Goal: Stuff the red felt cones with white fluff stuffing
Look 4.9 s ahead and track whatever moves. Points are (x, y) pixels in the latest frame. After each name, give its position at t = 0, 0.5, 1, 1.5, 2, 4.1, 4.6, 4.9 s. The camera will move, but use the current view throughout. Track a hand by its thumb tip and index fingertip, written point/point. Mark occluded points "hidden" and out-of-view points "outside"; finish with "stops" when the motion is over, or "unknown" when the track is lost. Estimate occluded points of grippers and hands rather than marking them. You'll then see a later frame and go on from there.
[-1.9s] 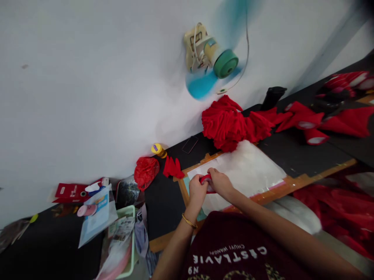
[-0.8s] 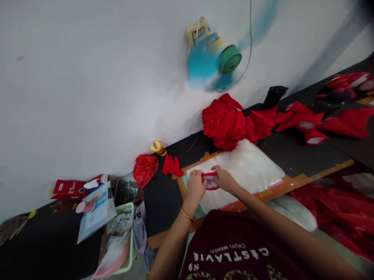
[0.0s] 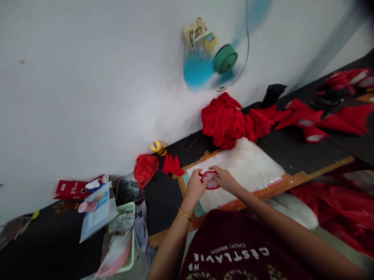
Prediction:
red felt cone with white stuffing: (210, 180) (208, 178) (208, 175) (203, 171) (210, 175) hidden hidden hidden
left hand: (204, 179)/(203, 171) (201, 177)/(204, 170) (206, 176)/(202, 167) (196, 175)/(198, 169) (199, 193)/(199, 180) (203, 202)/(205, 198) (197, 222)/(199, 215) unknown
right hand: (216, 176)/(209, 169) (211, 176)/(207, 167) (211, 177)/(209, 170) (212, 165)/(210, 164) (206, 175)/(204, 170) unknown

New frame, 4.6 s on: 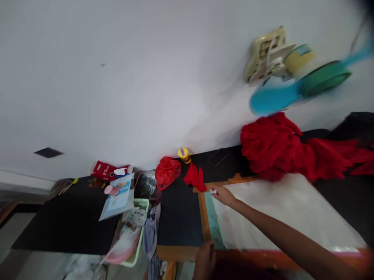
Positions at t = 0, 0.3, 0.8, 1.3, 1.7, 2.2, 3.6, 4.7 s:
red felt cone: (201, 186) (206, 194) (216, 211) (234, 219) (227, 221) (225, 211) (224, 203) (224, 203)
white fluff stuffing: (289, 191) (289, 191) (289, 191) (289, 191) (289, 191) (289, 191) (259, 194) (250, 209)

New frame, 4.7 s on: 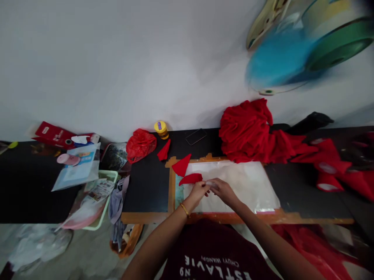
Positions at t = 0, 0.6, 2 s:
left hand: (212, 185)/(211, 189) (216, 190)/(214, 184) (204, 188)/(203, 185)
right hand: (211, 188)/(206, 184) (221, 184)/(216, 182) (219, 192)/(215, 190)

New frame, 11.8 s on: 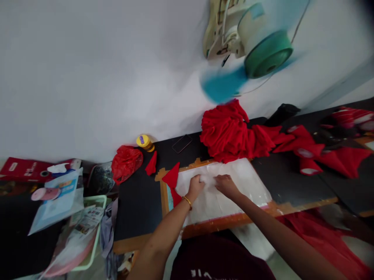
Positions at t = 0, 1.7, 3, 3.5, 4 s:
white fluff stuffing: (208, 180) (188, 195) (188, 192) (198, 190) (192, 192)
right hand: (218, 184)/(214, 180) (192, 196)/(188, 186) (187, 192)/(187, 189) (195, 189)/(195, 190) (194, 190)/(192, 190)

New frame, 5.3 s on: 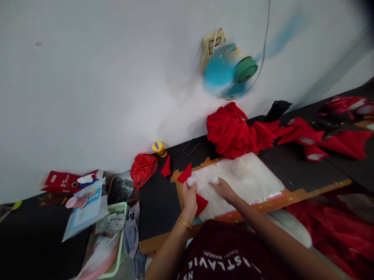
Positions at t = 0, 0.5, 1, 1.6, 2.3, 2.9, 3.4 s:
right hand: (209, 183)/(209, 185) (209, 188)/(210, 190) (210, 177)/(207, 182) (209, 184)/(207, 183) (212, 181)/(212, 186) (215, 185)/(212, 181) (214, 180)/(212, 175)

